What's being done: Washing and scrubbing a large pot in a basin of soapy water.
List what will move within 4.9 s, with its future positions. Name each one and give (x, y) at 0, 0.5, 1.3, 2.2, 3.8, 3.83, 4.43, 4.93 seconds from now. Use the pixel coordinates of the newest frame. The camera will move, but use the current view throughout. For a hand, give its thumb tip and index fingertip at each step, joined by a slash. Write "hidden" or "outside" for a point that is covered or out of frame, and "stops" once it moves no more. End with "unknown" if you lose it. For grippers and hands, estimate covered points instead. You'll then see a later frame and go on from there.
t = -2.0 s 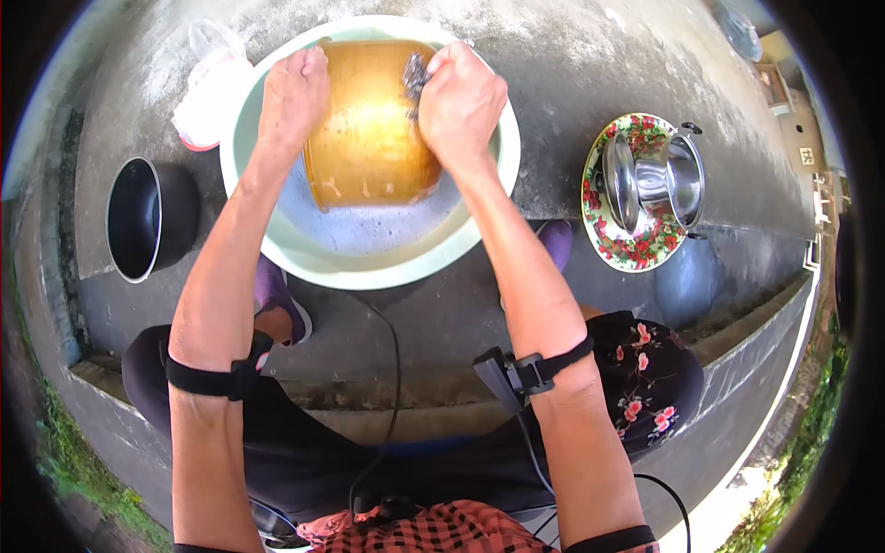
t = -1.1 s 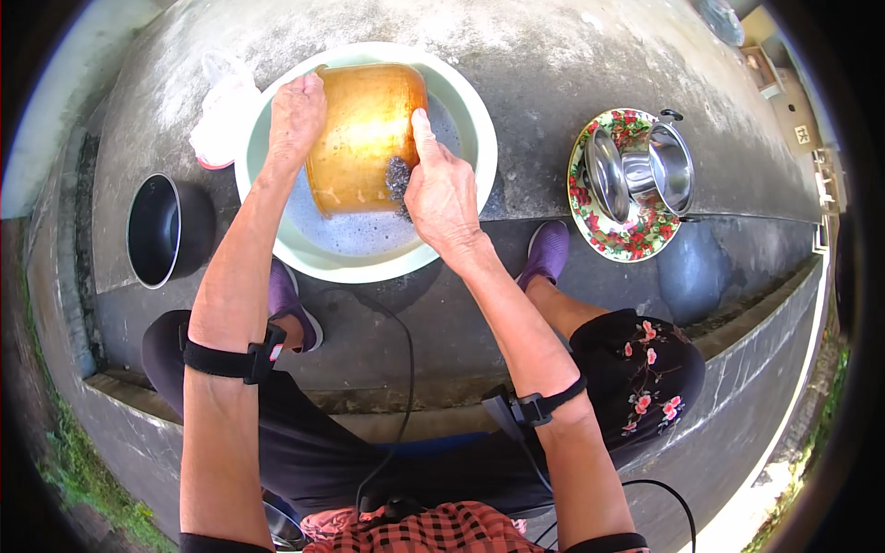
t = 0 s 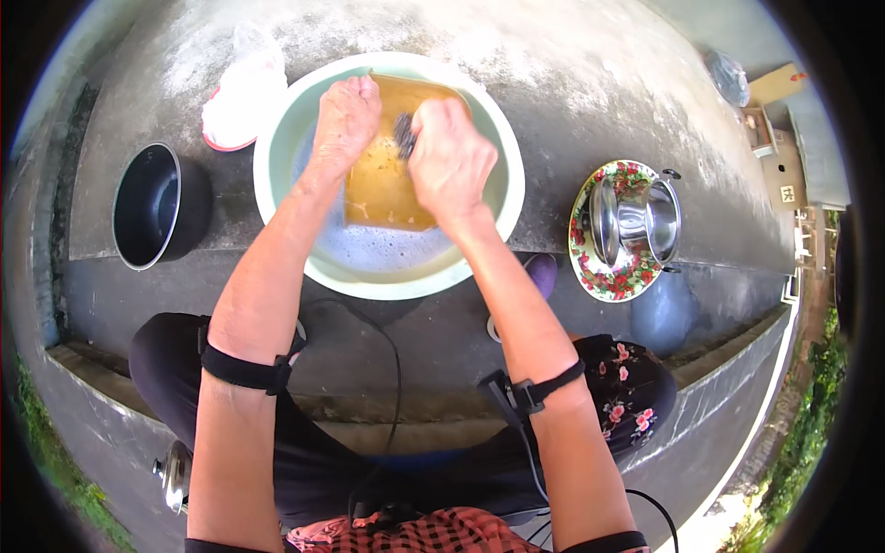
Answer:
golden metal pot: (398, 155) (405, 156) (406, 150) (425, 186) (405, 168) (408, 169) (409, 181) (409, 167)
steel wool scrubber: (404, 134) (434, 99) (387, 166) (364, 112) (396, 107) (403, 96) (388, 126) (432, 144)
left hand: (367, 78)/(366, 99) (365, 78)/(363, 96) (372, 71)/(374, 88) (379, 146)/(393, 150) (372, 87)/(370, 97) (371, 89)/(371, 100) (380, 88)/(377, 99) (358, 95)/(359, 95)
right hand: (434, 115)/(428, 121) (459, 91)/(446, 99) (414, 135)/(410, 146) (381, 90)/(381, 96) (419, 90)/(415, 99) (422, 79)/(419, 88) (405, 106)/(404, 117) (386, 221)/(388, 222)

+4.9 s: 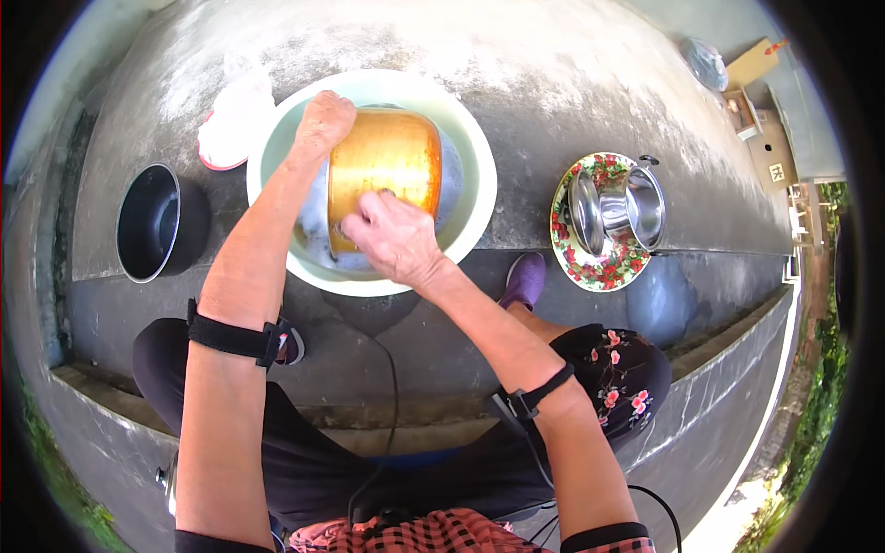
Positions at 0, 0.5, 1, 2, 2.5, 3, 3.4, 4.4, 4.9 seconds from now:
golden metal pot: (384, 177) (369, 192) (324, 178) (352, 175) (334, 177) (334, 177) (341, 170) (359, 179) (387, 175)
steel wool scrubber: (401, 152) (433, 164) (344, 185) (365, 141) (348, 149) (330, 157) (348, 141) (373, 184) (412, 175)
left hand: (332, 113)/(333, 114) (329, 118)/(326, 134) (273, 113)/(273, 125) (353, 131)/(356, 107) (323, 133)/(324, 110) (320, 120)/(325, 104) (331, 108)/(332, 95) (362, 104)/(357, 99) (404, 106)/(393, 106)
right hand: (362, 223)/(363, 224) (442, 152)/(429, 152) (365, 180)/(370, 169) (376, 100)/(390, 115) (354, 116)/(366, 129) (341, 124)/(353, 137) (356, 97)/(368, 113) (377, 129)/(393, 149) (428, 129)/(432, 144)

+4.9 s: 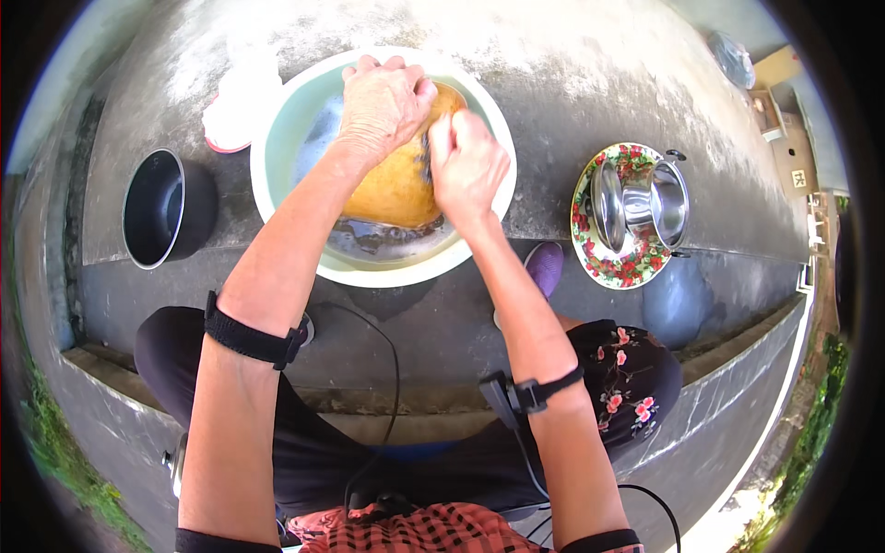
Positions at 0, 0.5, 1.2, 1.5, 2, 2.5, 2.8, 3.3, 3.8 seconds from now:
steel wool scrubber: (427, 159) (438, 93) (419, 150) (432, 80) (416, 86) (425, 143) (428, 94) (431, 86) (432, 82)
left hand: (420, 85)/(408, 85) (415, 81)/(402, 79) (405, 71)/(390, 76) (407, 67)/(388, 76) (402, 65)/(387, 71) (402, 61)/(389, 68) (403, 66)/(388, 75) stops
right hand: (445, 110)/(450, 126) (455, 65)/(457, 81) (442, 104)/(448, 128) (450, 50)/(450, 69) (433, 50)/(437, 69) (452, 101)/(455, 125) (450, 67)/(449, 87) (452, 54)/(455, 75) (456, 47)/(454, 66)

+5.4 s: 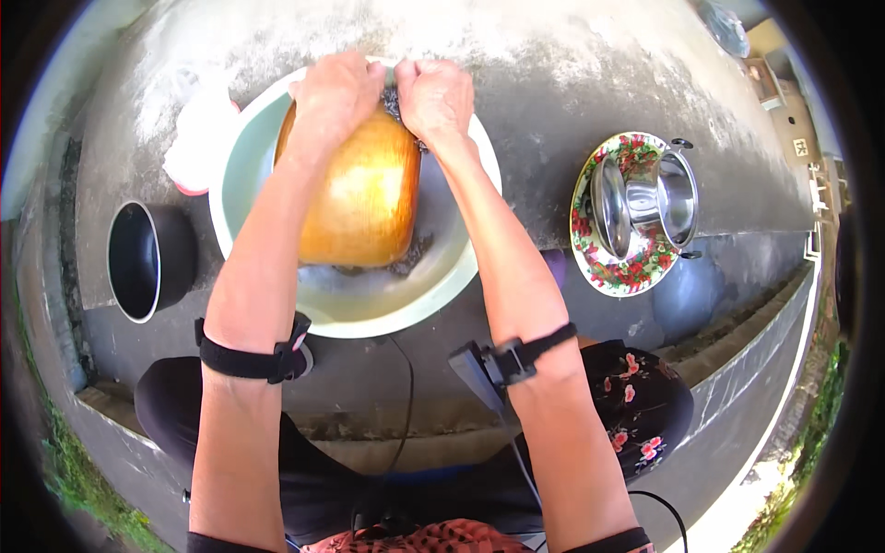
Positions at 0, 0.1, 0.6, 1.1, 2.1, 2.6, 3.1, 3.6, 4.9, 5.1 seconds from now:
golden metal pot: (353, 182) (361, 188) (334, 214) (327, 203) (367, 173) (363, 173) (365, 184) (376, 175) (355, 170) (354, 166)
steel wool scrubber: (393, 104) (405, 114) (414, 192) (390, 166) (360, 186) (344, 197) (342, 127) (383, 96) (395, 155) (380, 164)
left hand: (382, 69)/(364, 82) (388, 74)/(367, 87) (425, 85)/(410, 79) (316, 131)/(300, 153) (318, 107)/(317, 105) (322, 93)/(325, 100) (315, 99)/(318, 108) (329, 94)/(327, 104) (312, 92)/(307, 100) (312, 92)/(312, 97)
right hand: (414, 71)/(420, 98) (420, 76)/(425, 100) (437, 145)/(426, 176) (411, 135)/(411, 162) (329, 138)/(351, 148) (347, 146)/(368, 158) (343, 94)/(361, 100) (387, 64)/(403, 80) (416, 119)/(423, 139) (408, 109)/(421, 133)

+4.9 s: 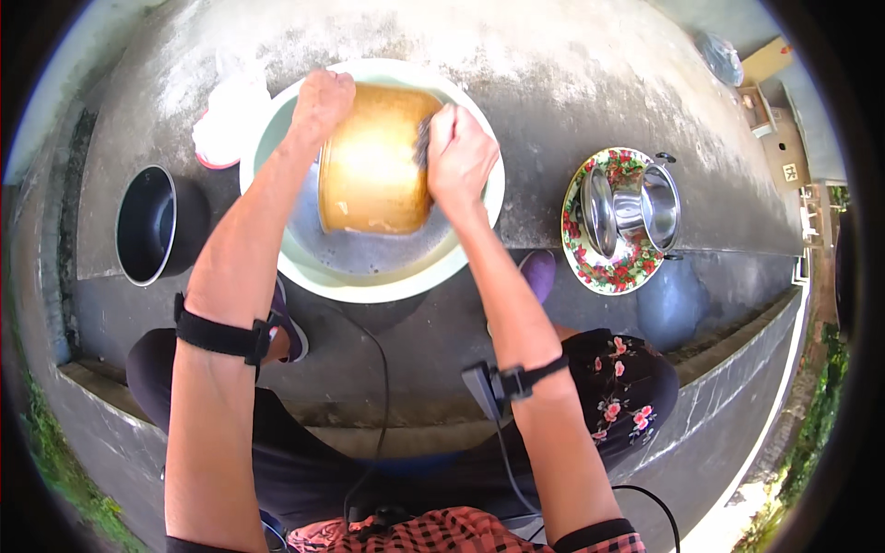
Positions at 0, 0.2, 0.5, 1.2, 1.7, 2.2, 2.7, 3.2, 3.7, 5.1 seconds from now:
steel wool scrubber: (422, 144) (408, 149) (434, 105) (396, 172) (416, 115) (424, 92) (408, 96) (415, 119) (398, 159) (408, 113)
right hand: (443, 114)/(447, 133) (439, 104)/(447, 126) (449, 79)/(452, 98) (429, 121)/(434, 143) (446, 89)/(453, 114) (443, 65)/(447, 79) (433, 58)/(438, 77) (433, 78)/(439, 100) (412, 107)/(426, 132) (422, 80)/(429, 94)

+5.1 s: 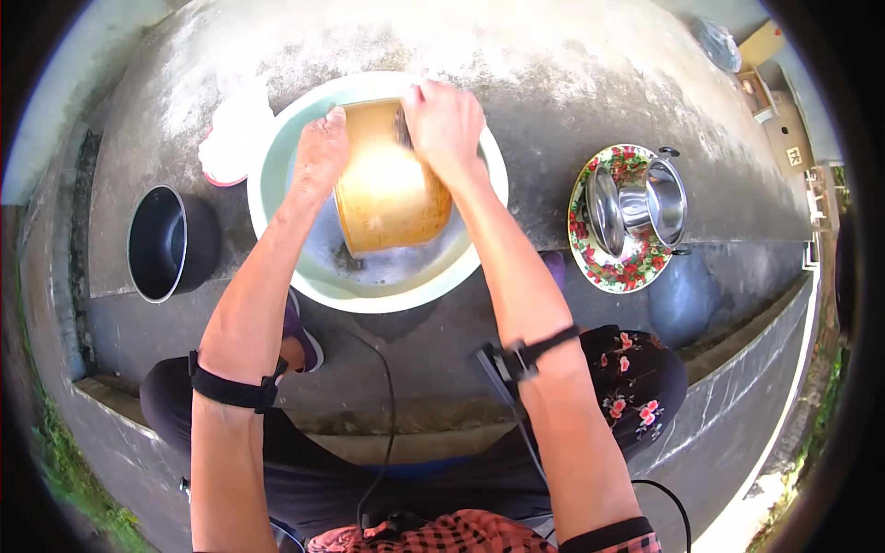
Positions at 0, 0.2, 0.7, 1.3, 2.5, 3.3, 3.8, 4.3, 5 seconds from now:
steel wool scrubber: (402, 127) (412, 103) (407, 99) (401, 100) (417, 193) (361, 101) hidden hidden (336, 173)
left hand: (350, 115)/(339, 124) (337, 104)/(347, 127) (332, 108)/(335, 121) (340, 107)/(340, 117) (352, 100)/(367, 107) (349, 191)/(355, 211) (348, 194)/(355, 214) (349, 191)/(363, 203) (331, 175)/(340, 187)
right hand: (413, 95)/(422, 108) (424, 79)/(428, 94) (413, 72)/(421, 77) (404, 74)/(410, 84) (431, 160)/(441, 176) (362, 67)/(377, 66) (327, 105)/(344, 108) (340, 141)/(356, 151) (325, 126)/(348, 137)

